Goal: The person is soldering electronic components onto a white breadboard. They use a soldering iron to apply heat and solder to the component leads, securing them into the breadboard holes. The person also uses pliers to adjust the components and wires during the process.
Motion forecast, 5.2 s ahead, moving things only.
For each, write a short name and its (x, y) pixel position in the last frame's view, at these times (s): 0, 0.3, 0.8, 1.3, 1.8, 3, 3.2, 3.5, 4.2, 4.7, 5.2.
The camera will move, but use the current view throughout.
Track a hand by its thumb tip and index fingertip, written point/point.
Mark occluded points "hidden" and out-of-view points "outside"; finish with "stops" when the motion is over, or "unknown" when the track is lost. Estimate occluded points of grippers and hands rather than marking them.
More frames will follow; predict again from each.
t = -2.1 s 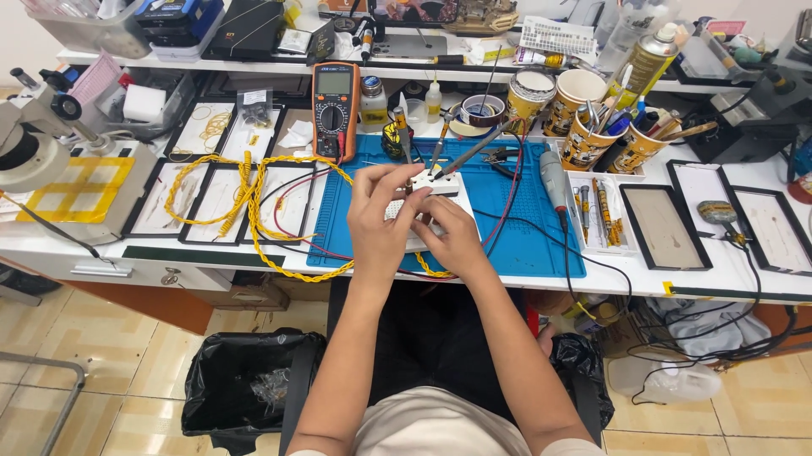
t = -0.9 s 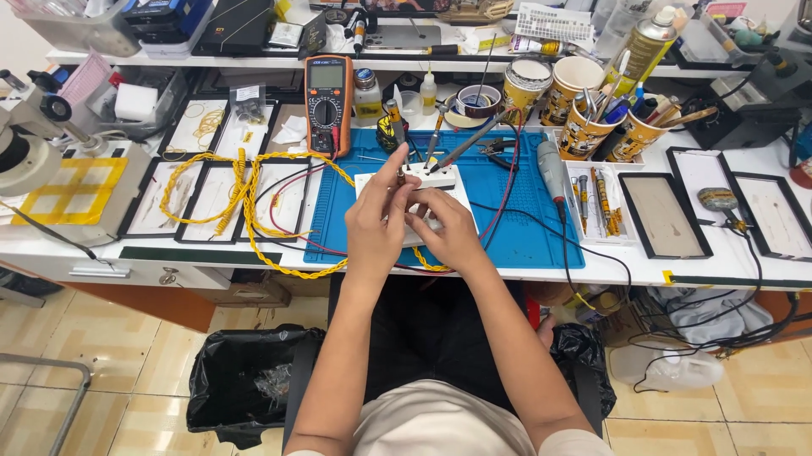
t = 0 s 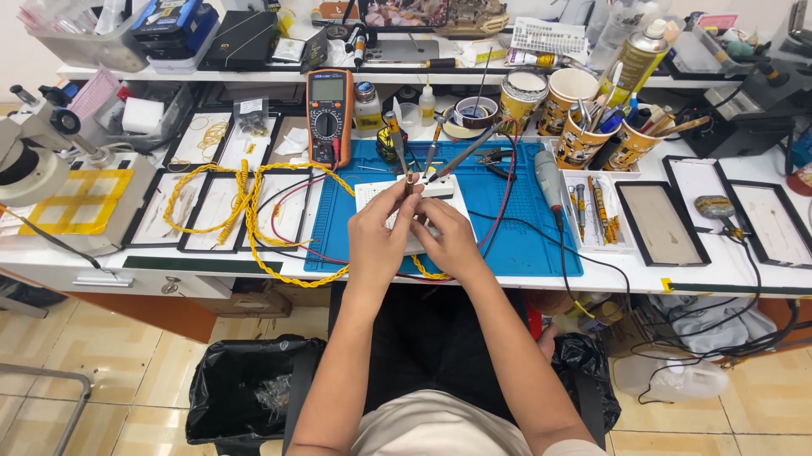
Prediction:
left hand: (416, 197)/(416, 176) (415, 196)/(410, 182) (409, 194)/(410, 181) (414, 195)/(409, 189) (414, 195)/(410, 189) (422, 200)/(412, 189) (427, 204)/(415, 188) (419, 195)/(425, 171) (422, 196)/(405, 186) (425, 199)/(395, 193) (417, 192)/(408, 184)

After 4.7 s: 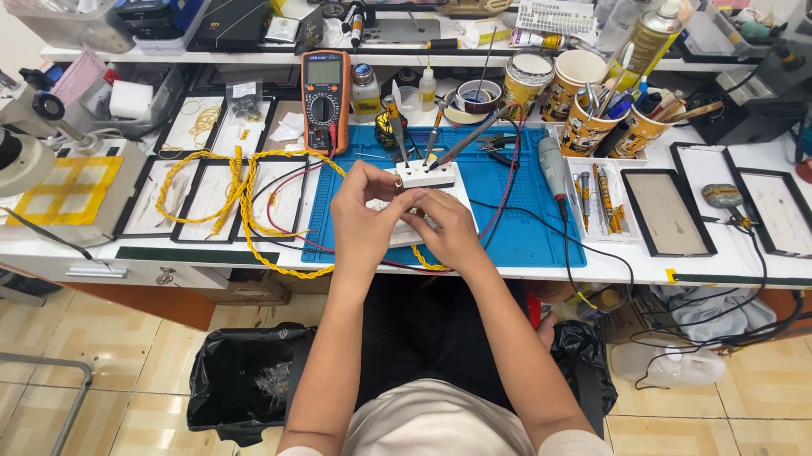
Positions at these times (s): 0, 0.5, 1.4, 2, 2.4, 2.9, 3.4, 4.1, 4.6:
left hand: (425, 190)/(394, 183) (417, 182)/(407, 174) (412, 184)/(404, 159) (421, 191)/(410, 175) (416, 188)/(426, 172) (421, 197)/(416, 185) stops
right hand: (400, 213)/(397, 206) (401, 217)/(397, 201) (404, 215)/(400, 205) (404, 215)/(405, 207) (407, 212)/(403, 205) (408, 214)/(406, 206) (405, 213)/(402, 202) (460, 190)/(459, 170) (490, 186)/(477, 173)

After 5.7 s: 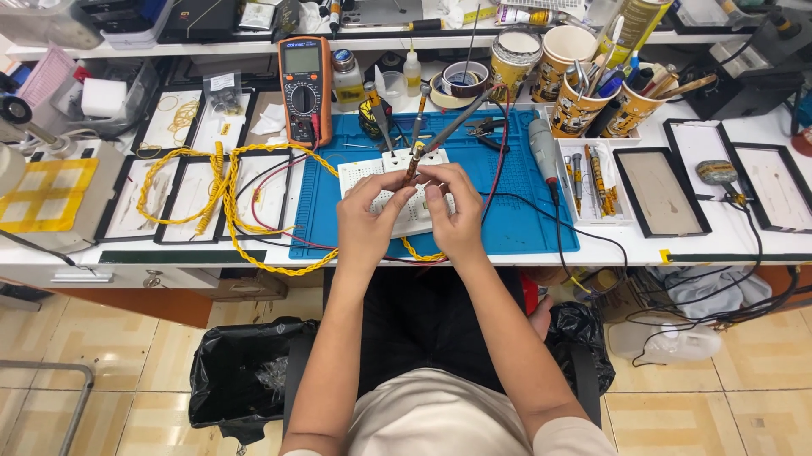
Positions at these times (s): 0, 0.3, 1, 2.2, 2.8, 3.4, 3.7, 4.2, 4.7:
amber tester screwdriver: (412, 168) (413, 177) (428, 187) (371, 179) (348, 180) (349, 179) (344, 176) (360, 169) (381, 134)
left hand: (415, 189)/(412, 176) (416, 193)/(411, 181) (407, 209)/(398, 189) (363, 226)/(368, 192) (358, 227)/(365, 201) (357, 224)/(363, 200) (349, 205)/(352, 194) (339, 287)/(341, 279) (378, 319)/(379, 317)
right hand: (430, 180)/(418, 169) (418, 189)/(414, 171) (413, 190)/(404, 180) (375, 216)/(392, 204) (362, 223)/(377, 205) (363, 227)/(374, 208) (364, 227)/(375, 205) (354, 230)/(378, 204) (388, 168)/(384, 186)

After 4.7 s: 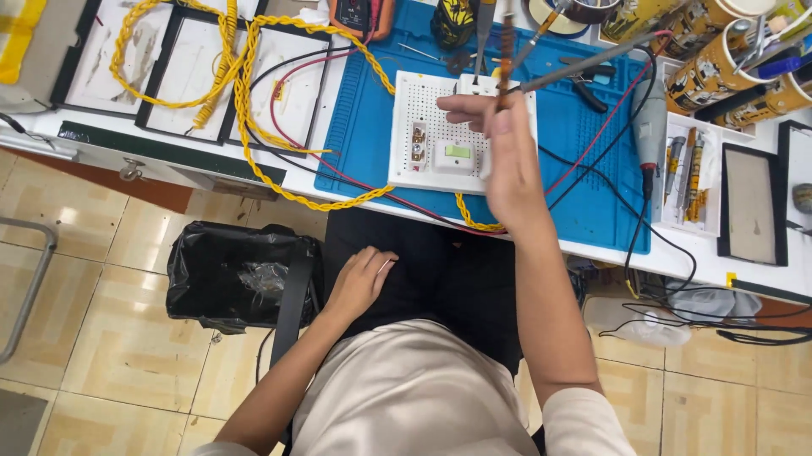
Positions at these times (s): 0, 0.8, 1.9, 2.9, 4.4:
amber tester screwdriver: (505, 57) (475, 52) (453, 89) (456, 114) (430, 98)
small white fuse cover: (384, 265) (388, 155) (388, 158) stops
left hand: (393, 265)/(393, 262) (428, 167)/(408, 119) (431, 165)/(412, 115) (432, 168)/(411, 126) (432, 174)/(410, 130)
right hand: (502, 115)/(477, 134) (442, 92)/(447, 69) (432, 114)/(428, 96) (431, 136)/(442, 105) (425, 129)/(436, 61)

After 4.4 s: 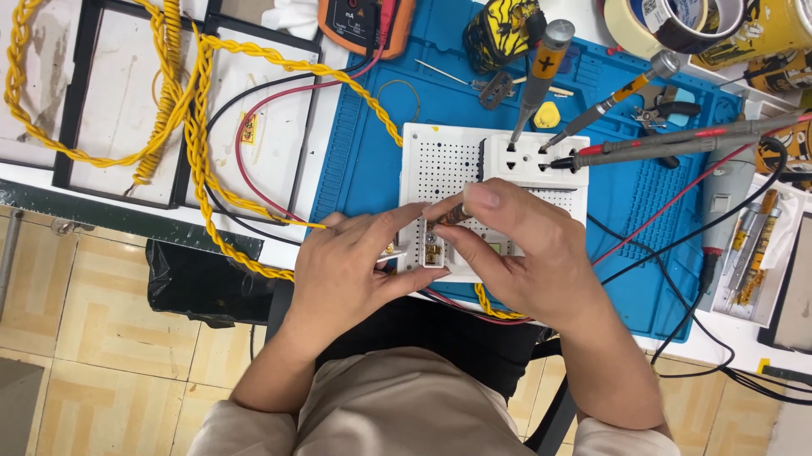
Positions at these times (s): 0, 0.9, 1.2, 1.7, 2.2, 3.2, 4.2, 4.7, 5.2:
amber tester screwdriver: (453, 214) (463, 202) (475, 209) (472, 208) (490, 218) (478, 218) (464, 233) (458, 235) (458, 237)
small white fuse cover: (388, 255) (385, 251) (386, 250) (379, 207) hidden hidden hidden hidden hidden
left hand: (444, 271)/(420, 209) (443, 271)/(418, 213) (443, 273)/(418, 214) (394, 207)/(396, 169) (447, 244)/(447, 226) (436, 233)/(426, 230) (431, 237)/(431, 232) (434, 239)/(432, 241) (443, 259)/(452, 237)
right hand: (441, 234)/(468, 187) (440, 231)/(489, 165) (455, 231)/(496, 165) (442, 235)/(502, 149) (453, 239)/(519, 163) (454, 227)/(497, 175) (441, 237)/(476, 196) (438, 236)/(466, 196) (437, 243)/(470, 198)

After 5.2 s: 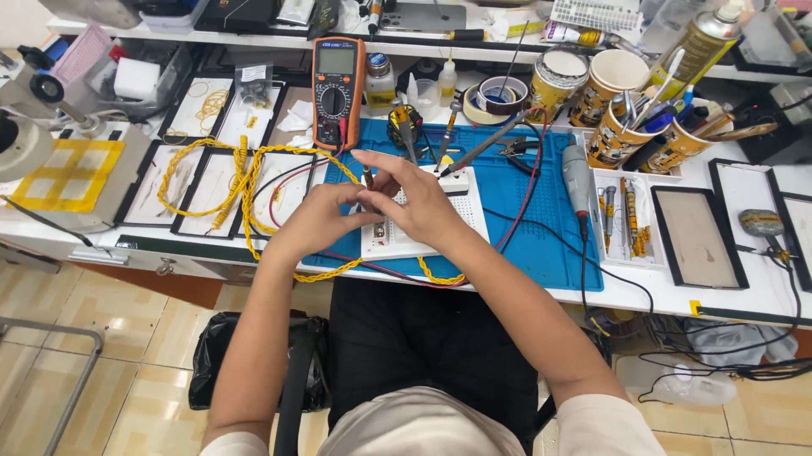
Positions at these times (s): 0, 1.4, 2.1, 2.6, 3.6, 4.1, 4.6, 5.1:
left hand: (380, 221)/(383, 207) (389, 213)/(381, 205) (386, 204)/(373, 203) (390, 206)/(374, 201) (375, 209)/(385, 200) (379, 207)/(377, 198) (389, 210)/(380, 196) (387, 206)/(379, 195)

